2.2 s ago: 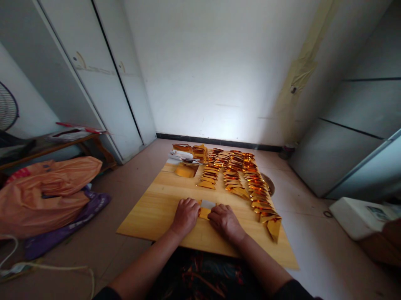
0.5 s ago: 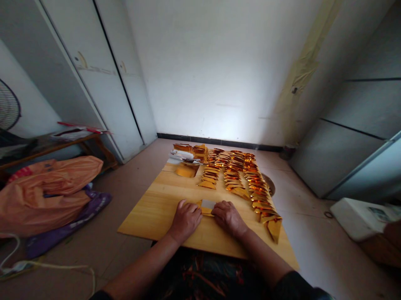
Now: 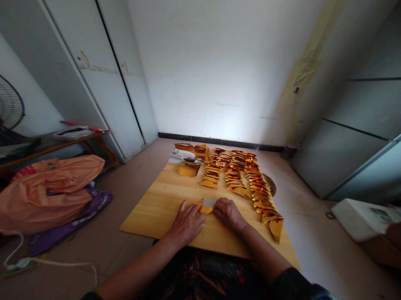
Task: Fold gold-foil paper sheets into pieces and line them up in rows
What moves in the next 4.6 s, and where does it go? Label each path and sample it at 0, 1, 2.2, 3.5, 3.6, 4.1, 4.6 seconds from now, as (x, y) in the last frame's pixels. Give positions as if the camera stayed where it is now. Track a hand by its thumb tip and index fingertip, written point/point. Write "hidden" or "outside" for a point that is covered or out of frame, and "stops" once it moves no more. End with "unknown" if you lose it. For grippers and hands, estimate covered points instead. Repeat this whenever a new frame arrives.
left hand: (203, 223)/(203, 218) (202, 222)/(205, 217) (205, 225)/(209, 213) (207, 227)/(208, 215) (207, 226)/(209, 214) (197, 211)/(197, 212) (196, 211)/(199, 209)
right hand: (215, 209)/(214, 211) (212, 206)/(214, 207) (212, 206)/(214, 204) (217, 205)/(214, 203) (214, 208)/(213, 202) (208, 219)/(208, 220) (207, 221)/(205, 221)

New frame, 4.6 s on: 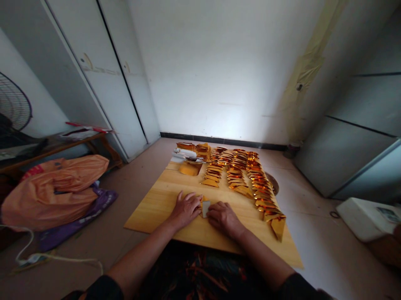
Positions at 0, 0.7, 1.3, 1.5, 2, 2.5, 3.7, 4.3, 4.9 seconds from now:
left hand: (198, 210)/(201, 208) (198, 211)/(199, 211) (200, 215)/(199, 211) (200, 216)/(199, 212) (200, 216)/(198, 212) (199, 213)/(200, 211) (202, 214)/(199, 211) (202, 214)/(199, 211) (206, 214)/(205, 211)
right hand: (209, 220)/(207, 219) (208, 212)/(208, 217) (210, 212)/(205, 213) (209, 213)/(204, 214) (207, 212)/(206, 215) (207, 208)/(207, 210) (211, 209)/(207, 205) (212, 207)/(207, 202) (210, 204)/(205, 203)

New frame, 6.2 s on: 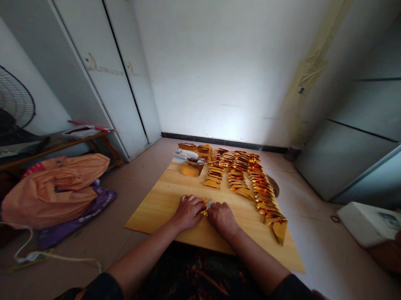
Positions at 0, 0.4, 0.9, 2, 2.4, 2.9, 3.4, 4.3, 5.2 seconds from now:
gold-foil paper sheet: (207, 208) (208, 207) (209, 206) (210, 203) stops
left hand: (202, 214)/(207, 209) (198, 210)/(205, 207) (202, 211)/(204, 208) (203, 203)/(207, 203) (202, 202)/(206, 201) (201, 200)/(204, 200) (201, 200)/(203, 201) (201, 206)/(204, 207) (203, 200)/(202, 203)
right hand: (210, 214)/(209, 214) (212, 214)/(212, 215) (213, 210)/(215, 213) (217, 206)/(214, 207) (217, 205)/(216, 206) (218, 201)/(218, 201) (217, 199)/(218, 202) (219, 207)/(217, 208) (218, 203)/(219, 205)

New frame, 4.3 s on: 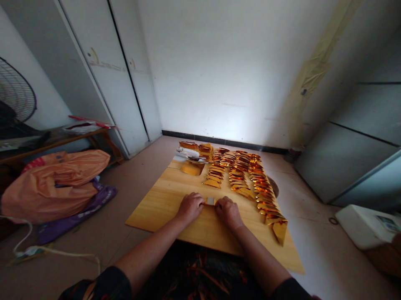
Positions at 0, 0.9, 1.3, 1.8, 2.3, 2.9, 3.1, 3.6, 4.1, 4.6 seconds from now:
left hand: (201, 205)/(204, 206) (204, 199)/(202, 202) (204, 199)/(202, 202) (204, 198)/(203, 200) (203, 198)/(203, 200) (207, 201)/(210, 200) stops
right hand: (219, 206)/(217, 208) (218, 202)/(219, 204) (218, 201)/(218, 203) (216, 201)/(218, 205) (215, 200)/(219, 204) (219, 203)/(218, 204) (221, 203)/(219, 205) (226, 200)/(221, 198) (223, 202)/(220, 201) (215, 201)/(213, 200)

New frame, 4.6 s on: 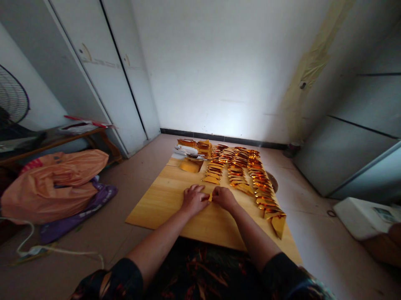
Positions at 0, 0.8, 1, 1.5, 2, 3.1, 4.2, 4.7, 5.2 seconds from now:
right hand: (215, 197)/(213, 197) (206, 200)/(214, 193) (208, 201)/(214, 195) (221, 200)/(218, 197) (225, 198)/(220, 194) (218, 199)/(215, 200) (215, 198)/(213, 198) (221, 203)/(218, 202) (216, 199)/(210, 200)

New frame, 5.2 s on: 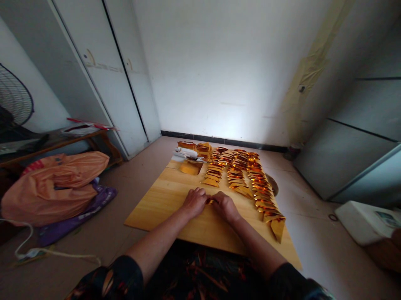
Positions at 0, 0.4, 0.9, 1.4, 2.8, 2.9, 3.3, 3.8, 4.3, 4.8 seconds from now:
left hand: (208, 201)/(209, 201) (203, 201)/(202, 193) (199, 203)/(203, 193) (198, 205)/(202, 193) (206, 199)/(206, 198) (206, 199)/(206, 197) (203, 199)/(209, 193) (207, 198)/(209, 190) (213, 196)/(203, 178) (210, 197)/(202, 178)
right hand: (215, 201)/(209, 202) (211, 199)/(208, 199) (203, 203)/(207, 197) (209, 198)/(208, 196) (211, 199)/(213, 202) (212, 199)/(213, 202) (214, 198)/(213, 201) (213, 198)/(213, 201) (215, 196)/(211, 195) (217, 196)/(217, 200)

